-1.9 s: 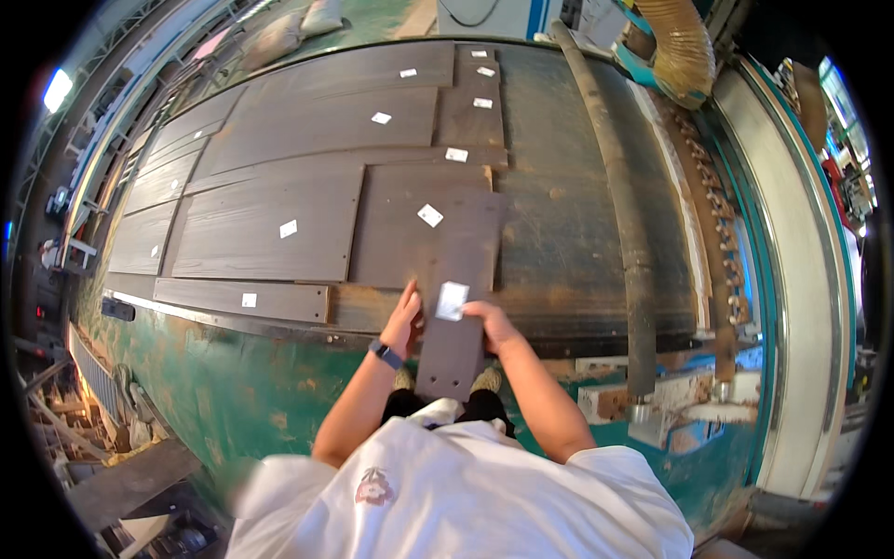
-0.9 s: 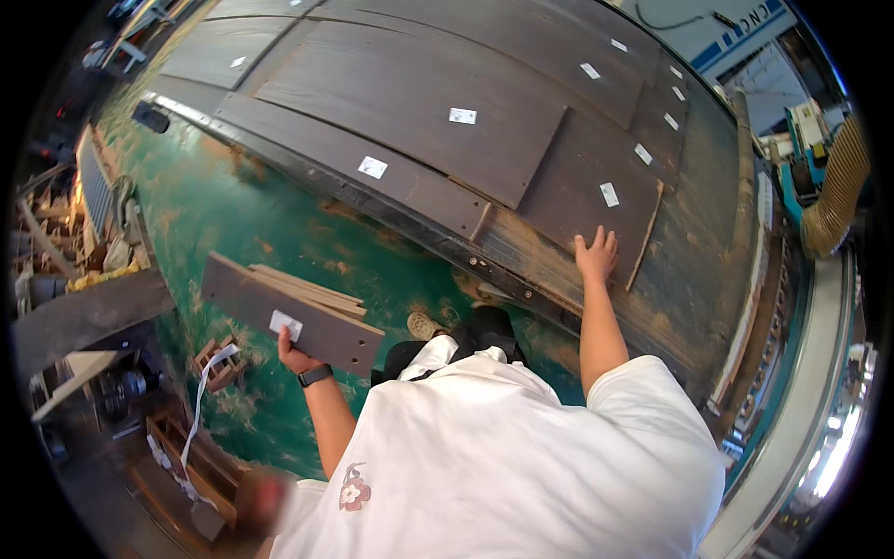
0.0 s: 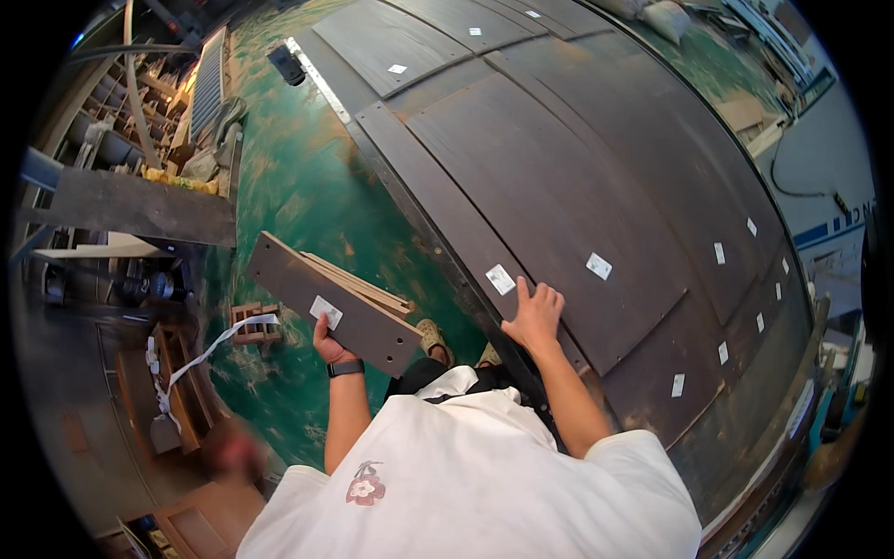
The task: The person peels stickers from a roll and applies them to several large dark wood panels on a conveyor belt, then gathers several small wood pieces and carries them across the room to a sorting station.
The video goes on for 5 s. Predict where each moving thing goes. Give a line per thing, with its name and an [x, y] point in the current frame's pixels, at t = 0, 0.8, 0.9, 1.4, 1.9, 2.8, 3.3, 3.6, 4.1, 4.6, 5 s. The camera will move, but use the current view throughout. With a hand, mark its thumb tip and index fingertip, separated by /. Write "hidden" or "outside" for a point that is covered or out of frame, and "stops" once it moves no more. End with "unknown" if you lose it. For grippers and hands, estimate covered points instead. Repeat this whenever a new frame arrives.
stack of small dark wood pieces: [335, 300] [350, 250] [357, 245] [390, 237] [430, 233] [466, 231] [463, 246] [443, 242] [378, 277] [299, 289] [261, 261]
long narrow dark wood strip: [461, 235] [504, 239] [521, 267] [506, 278] [506, 278] [506, 278] [506, 278] [506, 278] [506, 278] [487, 229] [479, 201]
longer narrow dark wood strip: [601, 175] [601, 175] [601, 175] [601, 175] [601, 175] [640, 221] [607, 244] [631, 227] [590, 196] [502, 220] [497, 188]
left hand: [323, 318]/[329, 301] [333, 254]/[349, 243] [339, 247]/[356, 238] [368, 234]/[384, 227] [410, 225]/[425, 223] [448, 232]/[456, 224] [448, 251]/[456, 241] [427, 249]/[437, 237] [363, 289]/[371, 272] [286, 300]/[294, 285] [253, 271]/[259, 261]
right hand: [509, 319]/[525, 278] [527, 372]/[551, 335] [538, 379]/[561, 346] [623, 302]/[650, 310] [705, 336]/[717, 336] [751, 393]/[750, 393] [708, 443]/[711, 448] [666, 304]/[680, 278] [614, 286]/[623, 258] [513, 303]/[540, 262] [514, 302]/[542, 256]

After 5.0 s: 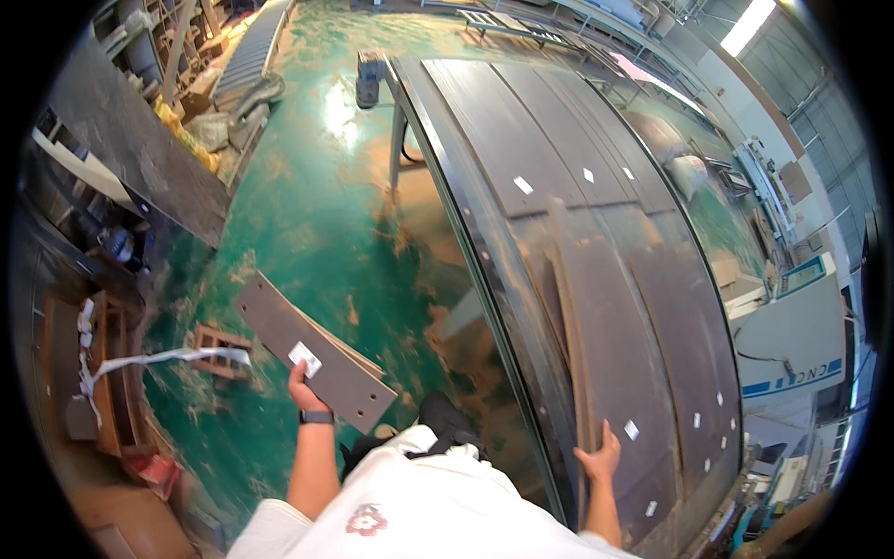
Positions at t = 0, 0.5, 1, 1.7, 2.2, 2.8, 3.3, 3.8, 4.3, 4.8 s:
stack of small dark wood pieces: [314, 352] [271, 236] [216, 181] [239, 73] [249, 47] [273, 2] outside outside outside outside
long narrow dark wood strip: [566, 363] [485, 200] [378, 83] [348, 18] outside outside outside outside outside outside
longer narrow dark wood strip: [583, 356] [496, 196] [384, 82] [352, 16] outside outside outside outside outside outside
left hand: [302, 363]/[309, 349] [257, 238]/[265, 232] [206, 180]/[213, 182] [232, 68]/[236, 73] [245, 44]/[249, 47] [267, 2]/[269, 3] outside outside outside outside
right hand: [578, 453]/[607, 422] [483, 276]/[517, 248] [375, 98]/[396, 98] [342, 20]/[358, 28] outside/[342, 6] outside outside outside outside outside

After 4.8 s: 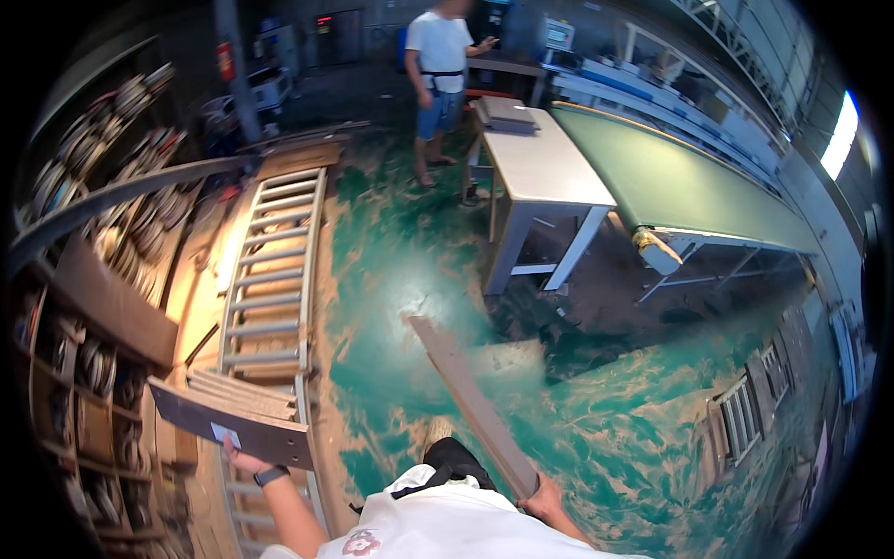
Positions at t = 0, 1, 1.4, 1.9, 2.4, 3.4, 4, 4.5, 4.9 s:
stack of small dark wood pieces: [230, 419] [284, 141] [294, 113] [289, 122] [294, 101] [316, 128] [313, 127] [316, 131] [307, 132]
long narrow dark wood strip: [478, 408] [395, 172] [372, 120] [340, 97] [316, 112] [313, 147] [302, 148] stops
longer narrow dark wood strip: [482, 401] [378, 127] [355, 76] [316, 60] [304, 78] [297, 118] [289, 108] stops
left hand: [225, 436]/[235, 410] [272, 181]/[275, 183] [281, 152]/[283, 156] [286, 157]/[287, 162] [297, 128]/[296, 133] [321, 130]/[324, 137] [319, 134]/[323, 141] [324, 134]/[326, 143] [315, 139]/[313, 149]
right hand: [519, 504]/[540, 473] [412, 212]/[430, 202] [384, 136]/[393, 136] [344, 100]/[349, 101] [323, 111]/[325, 108] [317, 145]/[313, 139] [316, 134]/[313, 129] [299, 136]/[297, 132] [311, 139]/[307, 136]

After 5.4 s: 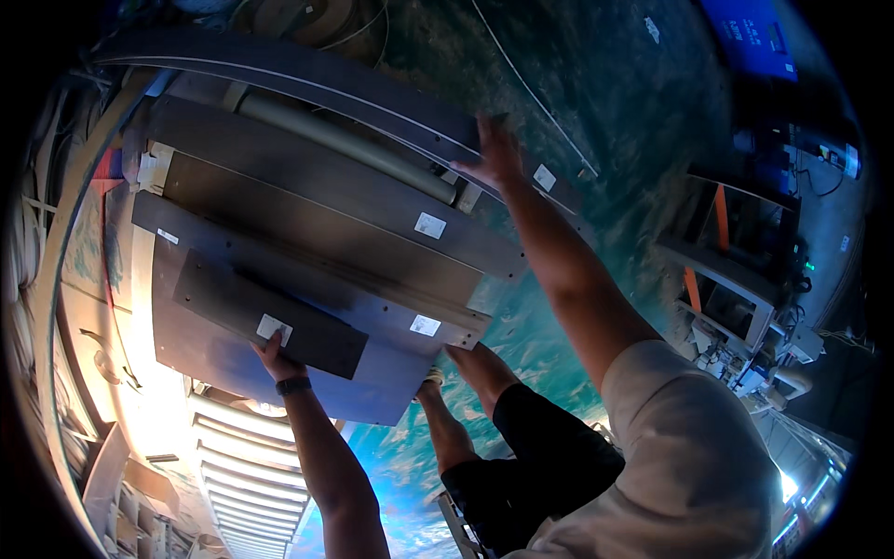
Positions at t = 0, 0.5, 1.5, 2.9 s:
stack of small dark wood pieces: [272, 314] [274, 304] [254, 407] hidden
longer narrow dark wood strip: [391, 109] [373, 111] [228, 325] hidden
left hand: [275, 335]/[259, 319] [273, 326]/[266, 334] [404, 504]/[394, 489] [452, 546]/[453, 539]
right hand: [459, 161]/[483, 110] [447, 171]/[454, 119] [410, 533]/[392, 526] outside

